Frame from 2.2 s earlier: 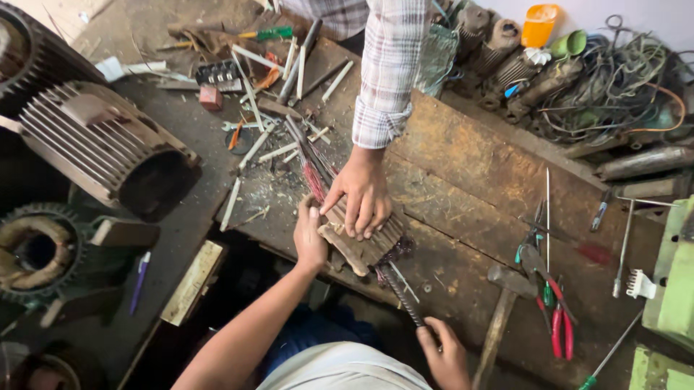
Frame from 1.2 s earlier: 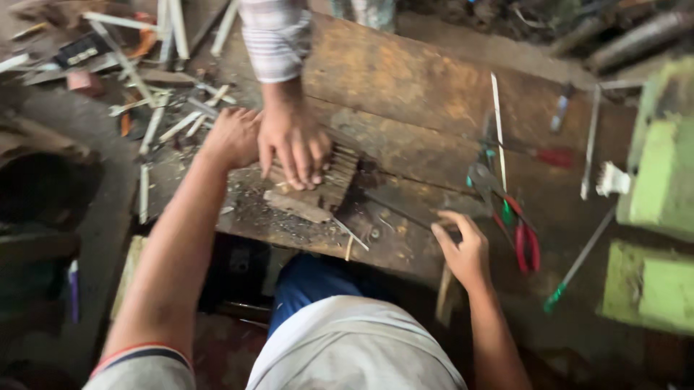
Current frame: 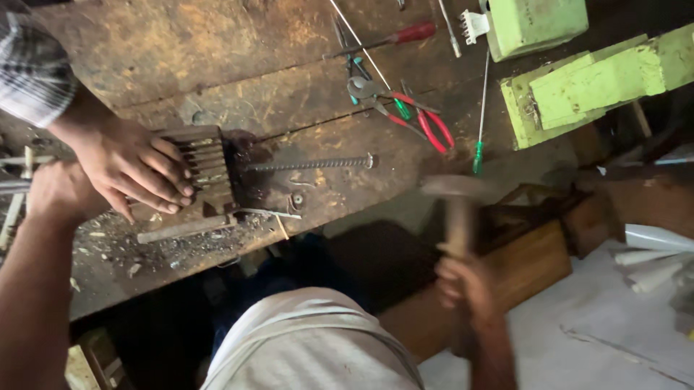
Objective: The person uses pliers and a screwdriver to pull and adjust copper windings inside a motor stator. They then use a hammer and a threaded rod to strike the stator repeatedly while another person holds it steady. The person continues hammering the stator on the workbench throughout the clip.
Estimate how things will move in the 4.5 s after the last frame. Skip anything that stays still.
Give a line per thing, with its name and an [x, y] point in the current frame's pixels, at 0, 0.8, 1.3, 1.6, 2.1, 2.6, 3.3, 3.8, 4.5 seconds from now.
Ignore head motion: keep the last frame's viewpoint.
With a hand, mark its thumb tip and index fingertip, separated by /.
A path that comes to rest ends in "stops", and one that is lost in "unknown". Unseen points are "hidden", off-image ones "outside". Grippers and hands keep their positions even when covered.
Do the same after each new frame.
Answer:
threaded steel rod: [309, 165] [309, 165] [309, 165] [309, 165] [309, 165] [309, 165] [309, 165] [309, 165] [248, 181]
wooden-handled hammer: [458, 227] [430, 230] [404, 203] [472, 221] [376, 209] [543, 197] [410, 184] [388, 165] [357, 153]
bundle of copper wire: hidden hidden hidden hidden [92, 224] [80, 266] outside outside outside
left hand: [124, 224]/[171, 208] [113, 230]/[160, 218] [112, 217]/[136, 231] [107, 227]/[132, 242] [109, 208]/[75, 197] [113, 209]/[79, 192] [107, 202]/[73, 177] [118, 195]/[81, 168] [57, 190]/[41, 195]
right hand: [454, 267]/[453, 268] [441, 280]/[440, 281] [430, 238]/[428, 234] [474, 255]/[468, 253] [392, 243]/[388, 238] [504, 205]/[502, 209] [400, 213]/[401, 212] [397, 199]/[395, 194] [292, 157]/[295, 135]

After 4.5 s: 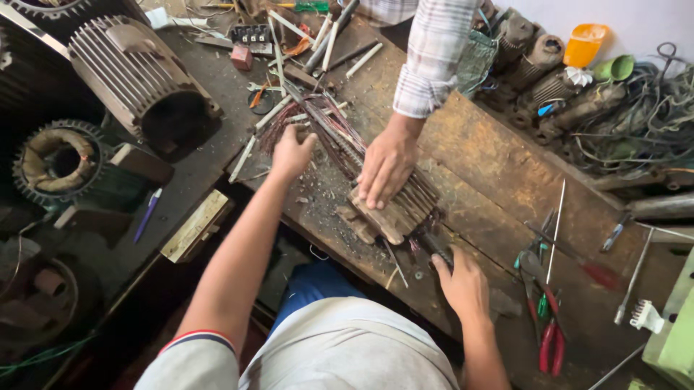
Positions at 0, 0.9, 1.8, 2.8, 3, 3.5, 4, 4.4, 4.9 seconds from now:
threaded steel rod: [436, 249] [433, 266] [432, 266] [431, 268] [429, 266] [337, 133] stops
bundle of copper wire: [275, 130] [322, 122] [322, 122] [277, 88] [240, 62] [287, 114] [453, 230] [421, 259] [419, 221]
long bundle of copper wire: [336, 125] [327, 87] [380, 84] [346, 72] stops
left hand: [315, 134]/[303, 127] [290, 68]/[289, 70] [361, 29]/[363, 29] [287, 98]/[289, 105] [237, 65]/[225, 76] [280, 135]/[286, 151] [404, 230]/[419, 247] [409, 217]/[429, 223] [389, 179]/[393, 219]
right hand: [439, 258]/[455, 248] [442, 279]/[454, 273] [434, 280]/[448, 276] [435, 279]/[444, 275] [438, 281]/[449, 277] [481, 265]/[486, 256] [423, 280]/[450, 208] [427, 267]/[423, 244] [449, 256]/[458, 234]

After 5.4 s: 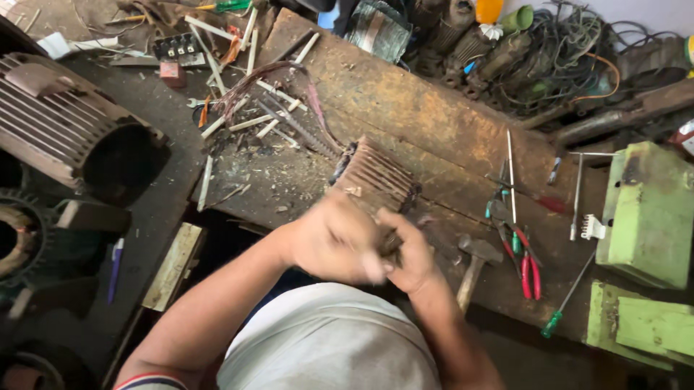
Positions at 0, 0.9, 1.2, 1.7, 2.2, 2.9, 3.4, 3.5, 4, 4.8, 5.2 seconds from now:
threaded steel rod: [304, 132] [304, 132] [431, 226] [444, 245] [447, 267] [434, 262] [429, 255] [428, 254] [416, 248] stops
bundle of copper wire: [388, 247] [239, 172] [175, 148] [182, 138] stops
long bundle of copper wire: [293, 68] [293, 68] [293, 68] [293, 68] [309, 99] [281, 102] [267, 124] [276, 132] [270, 137] [283, 171] [363, 114]
left hand: [377, 271]/[351, 260] [240, 196]/[241, 190] [195, 166]/[169, 156] [237, 134]/[221, 102] [301, 93]/[307, 77] [284, 108]/[283, 112] [266, 149]/[247, 122] [260, 168]/[254, 139] [283, 162]/[254, 123] [290, 188]/[284, 170] [366, 107]/[367, 91]
right hand: [391, 213]/[367, 222] [368, 218]/[404, 179] [426, 230]/[434, 217] [429, 244]/[445, 239] [454, 277]/[470, 278] [442, 273]/[456, 273] [433, 263]/[449, 265] [430, 262]/[448, 262] [425, 262]/[442, 260] [424, 257]/[439, 261] [426, 252]/[444, 261]

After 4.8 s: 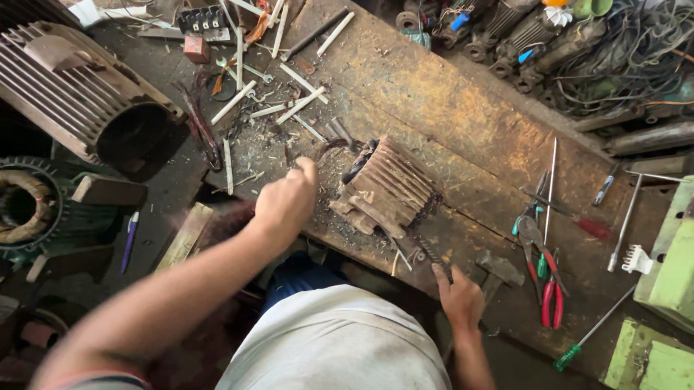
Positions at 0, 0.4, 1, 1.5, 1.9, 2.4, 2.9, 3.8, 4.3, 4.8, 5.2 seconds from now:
small ribbed motor stator: [387, 187] [385, 189] [381, 198] [388, 188] [385, 188] [379, 190] [377, 192] [374, 185] [361, 181] [405, 216] [405, 216]
threaded steel rod: [430, 252] [434, 247] [437, 246] [436, 248] [433, 246] [433, 248] [431, 237] [448, 264] [468, 298] [490, 324] [490, 324]
wooden-handled hammer: [489, 288] [489, 288] [489, 288] [489, 288] [489, 288] [489, 288] [489, 288] [489, 288] [489, 288] [506, 332] outside
long bundle of copper wire: [295, 165] [384, 114] [312, 120] [321, 145] [330, 133] [333, 128] [328, 158] [280, 168] hidden hidden hidden
left hand: [300, 183]/[296, 164] [390, 106]/[393, 87] [311, 141]/[306, 134] [309, 176]/[316, 167] [338, 139]/[332, 124] [337, 116]/[332, 115] [338, 144]/[339, 160] [357, 133]/[338, 136] [348, 132]/[321, 139] [343, 204]/[364, 206] [329, 167]/[332, 182]
right hand: [436, 268]/[452, 274] [438, 263]/[457, 275] [437, 266]/[456, 279] [441, 267]/[458, 277] [438, 267]/[454, 276] [441, 267]/[455, 267] [441, 264]/[455, 265] [436, 275]/[446, 272] [474, 322]/[480, 323] [466, 367]/[475, 363] outside

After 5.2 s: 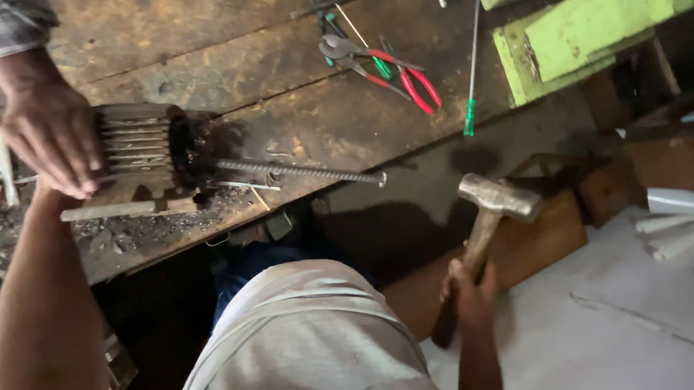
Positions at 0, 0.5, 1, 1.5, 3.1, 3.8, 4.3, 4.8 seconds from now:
wooden-handled hammer: [484, 230] [528, 234] [531, 253] [397, 231] [394, 247] [354, 242] [552, 327] [302, 224]
left hand: [47, 186]/[72, 195] [57, 168]/[69, 180] [60, 183]/[73, 196] [66, 171]/[74, 194] [34, 170]/[45, 196] [7, 198]/[32, 204] outside/[18, 146] outside
right hand: [462, 267]/[471, 255] [506, 243]/[505, 256] [521, 287]/[516, 290] [401, 265]/[395, 259] [399, 281]/[390, 276] [356, 284]/[354, 277] [508, 303]/[507, 307] [310, 266]/[313, 253]

